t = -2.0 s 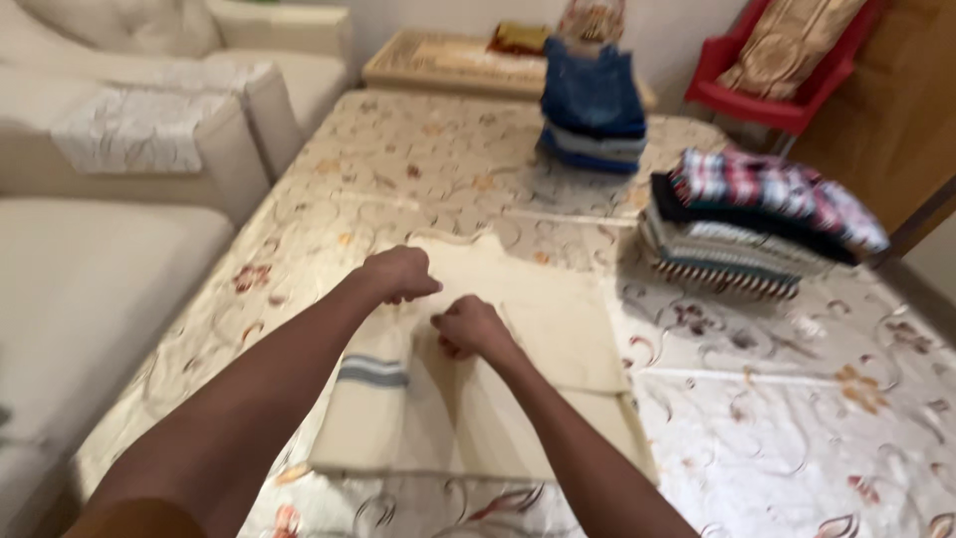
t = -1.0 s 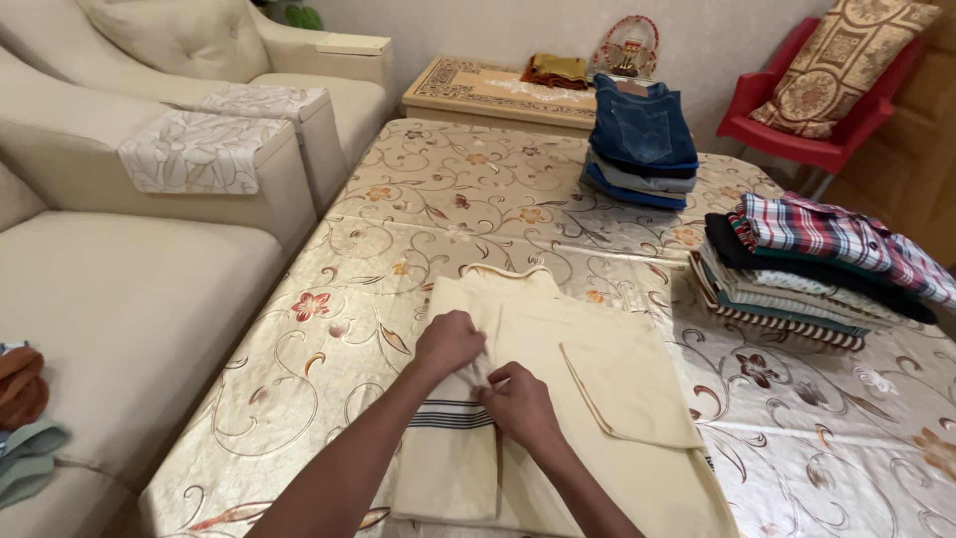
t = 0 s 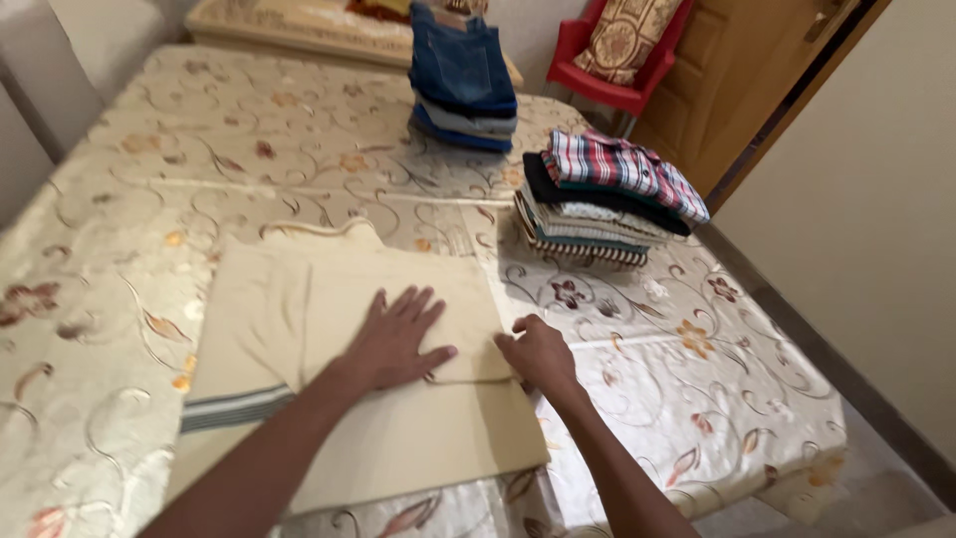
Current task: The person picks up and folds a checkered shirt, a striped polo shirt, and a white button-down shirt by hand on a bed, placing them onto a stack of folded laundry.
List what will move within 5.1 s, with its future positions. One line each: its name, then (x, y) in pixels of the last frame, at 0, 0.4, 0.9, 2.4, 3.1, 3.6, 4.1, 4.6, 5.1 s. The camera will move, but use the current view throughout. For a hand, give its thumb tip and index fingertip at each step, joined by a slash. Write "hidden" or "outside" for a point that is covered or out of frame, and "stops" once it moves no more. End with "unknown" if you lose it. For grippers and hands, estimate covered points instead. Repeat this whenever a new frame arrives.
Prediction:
cream striped polo shirt: (358, 374) (357, 383) (345, 366) (329, 384) (319, 366) (315, 385) (312, 386) (312, 386) (315, 377)
left hand: (455, 353)/(441, 303) (451, 356)/(438, 303) (402, 311)/(405, 305) (313, 325)/(315, 303) (313, 437)/(290, 436) (300, 478)/(288, 466) (239, 417)/(258, 396) (192, 417)/(208, 360) (225, 467)/(266, 417)
right hand: (498, 342)/(519, 336) (484, 340)/(496, 334) (403, 333)/(417, 310) (349, 376)/(355, 366) (323, 448)/(356, 436) (346, 441)/(359, 440) (343, 408)/(354, 402) (443, 380)/(433, 362) (430, 429)/(419, 363)

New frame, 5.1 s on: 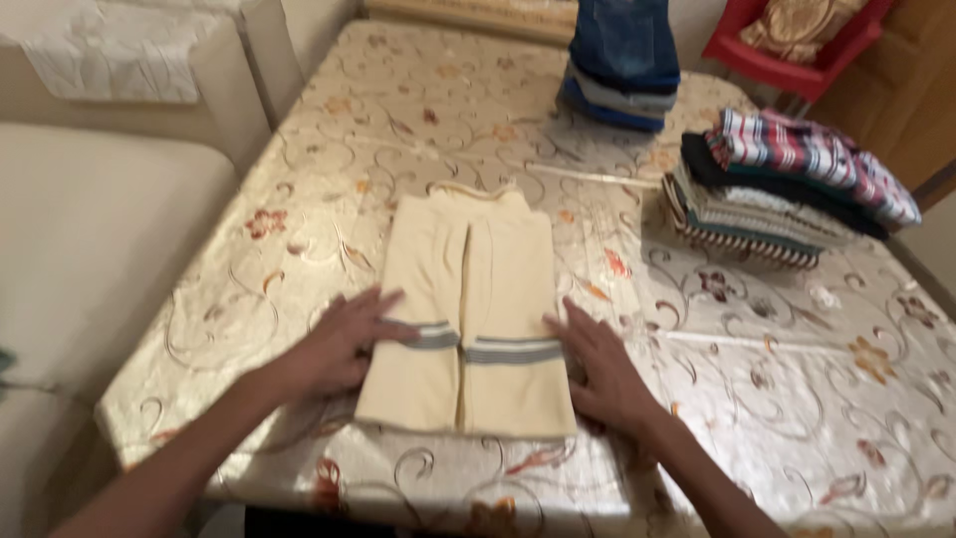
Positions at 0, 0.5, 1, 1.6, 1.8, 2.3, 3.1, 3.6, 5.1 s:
cream striped polo shirt: (468, 306) (474, 309) (465, 278) (476, 277) (480, 273) (475, 269) (449, 262) (391, 243) (720, 64)
left hand: (386, 367)/(418, 334) (403, 307)/(409, 311) (405, 268)/(390, 237) (417, 263)/(412, 237) (433, 258)/(433, 227) (484, 270)/(488, 242) (466, 261)/(469, 240) (401, 234)/(406, 222) (662, 16)/outside
right hand: (557, 377)/(555, 315) (550, 352)/(539, 346) (537, 285)/(555, 283) (548, 280)/(551, 274) (537, 278)/(547, 255) (499, 268)/(505, 237) (468, 233)/(480, 231) (343, 203)/(349, 199) (787, 89)/(799, 76)

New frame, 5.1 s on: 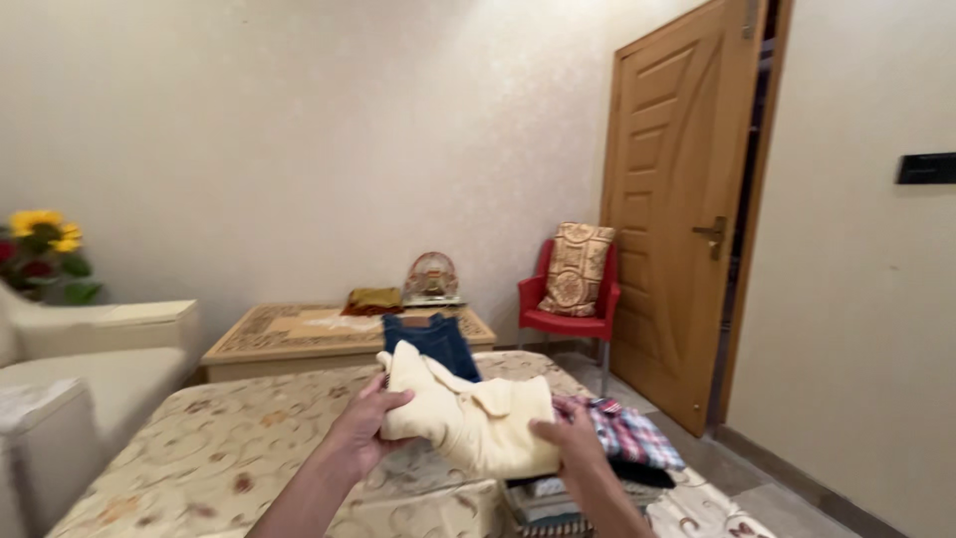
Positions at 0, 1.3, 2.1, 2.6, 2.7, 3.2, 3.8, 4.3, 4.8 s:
cream striped polo shirt: (471, 418) (596, 433) hidden hidden hidden hidden hidden hidden hidden
left hand: (411, 392)/(404, 370) (490, 432)/(487, 411) unknown
right hand: (533, 423)/(544, 400) (564, 442)/(579, 420) unknown

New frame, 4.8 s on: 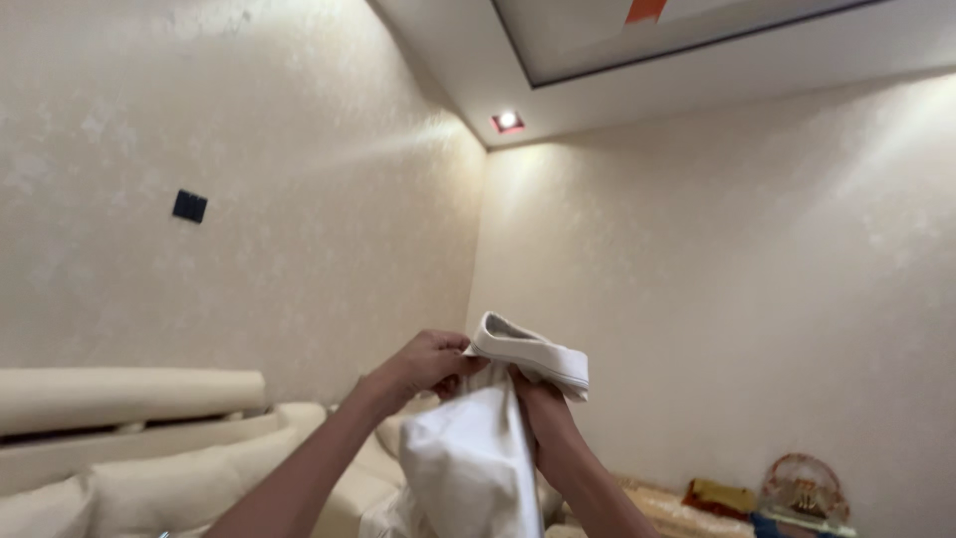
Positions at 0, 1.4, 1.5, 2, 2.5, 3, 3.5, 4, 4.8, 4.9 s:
white button-down shirt: (478, 441) (610, 523) (623, 533) (670, 503) outside outside outside outside outside outside
left hand: (479, 360)/(476, 369) (644, 412)/(625, 421) (599, 459)/(590, 435) (498, 370)/(497, 379) (487, 372)/(478, 362) outside/(488, 537) outside outside outside outside
right hand: (516, 365)/(502, 364) outside (804, 527)/outside (909, 409)/(919, 406) (899, 470)/(899, 455) outside outside outside outside outside

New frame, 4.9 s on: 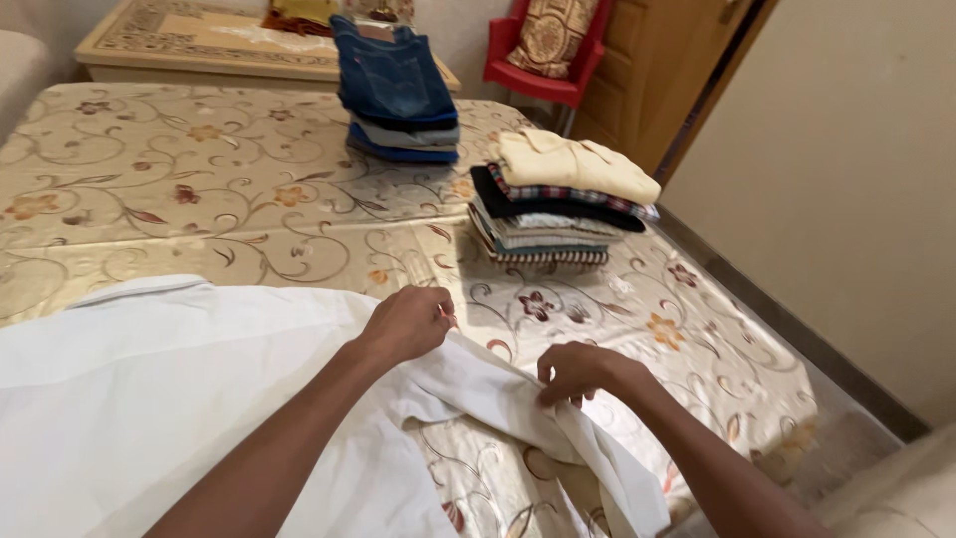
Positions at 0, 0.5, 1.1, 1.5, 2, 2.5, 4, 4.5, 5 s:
white button-down shirt: (209, 433) (240, 440) (192, 461) (112, 509) (150, 527) (182, 467) (266, 450) (298, 446) (250, 441)
left hand: (447, 322)/(448, 317) (477, 317)/(479, 308) (436, 271)/(450, 258) (340, 268)/(357, 251) (54, 469)/(18, 425) (106, 392)/(72, 355) (412, 389)/(410, 373) (270, 379)/(271, 367) outside
right hand: (543, 406)/(552, 389) (520, 334)/(523, 321) (476, 363)/(474, 366) (384, 344)/(410, 294) (174, 435)/(193, 373) (210, 357)/(233, 315) (500, 350)/(495, 355) (470, 290)/(503, 262) (222, 404)/(231, 367)

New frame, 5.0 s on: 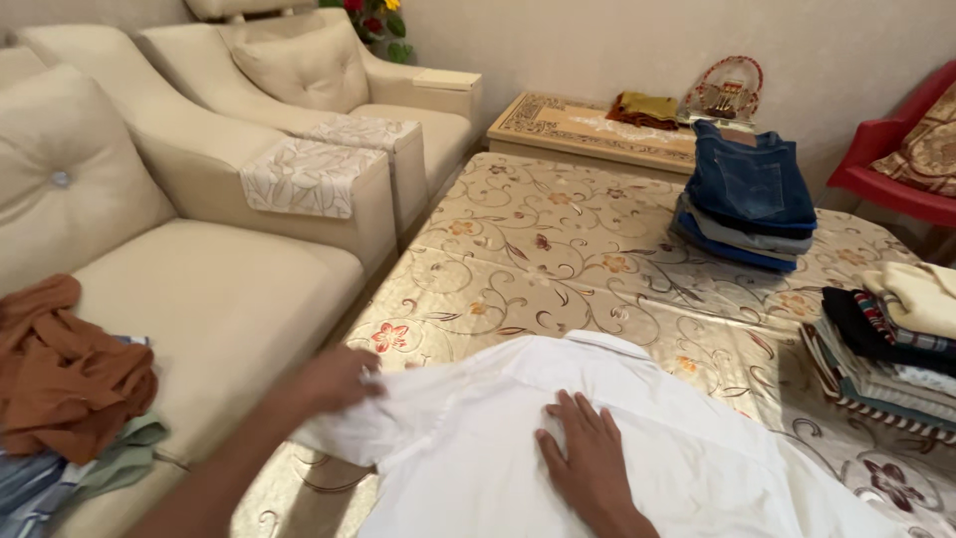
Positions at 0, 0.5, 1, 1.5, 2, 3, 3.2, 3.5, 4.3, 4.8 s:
white button-down shirt: (553, 478) (551, 504) (589, 520) outside (564, 465) (561, 376) (561, 373) (573, 391) (564, 444) (566, 465)
left hand: (378, 389)/(369, 374) (542, 433)/(527, 390) (479, 402)/(457, 366) (498, 438)/(485, 391) (487, 360)/(474, 326) (497, 294)/(482, 270) (487, 296)/(474, 275) (518, 334)/(515, 304) (400, 430)/(375, 421) (410, 474)/(390, 457)
right hand: (541, 436)/(551, 408) (549, 447)/(560, 406) (734, 479)/(765, 451) (778, 522)/(804, 489) (691, 402)/(707, 375) (670, 316)/(683, 299) (669, 322)/(685, 306) (647, 366)/(667, 342) (704, 487)/(723, 463) outside

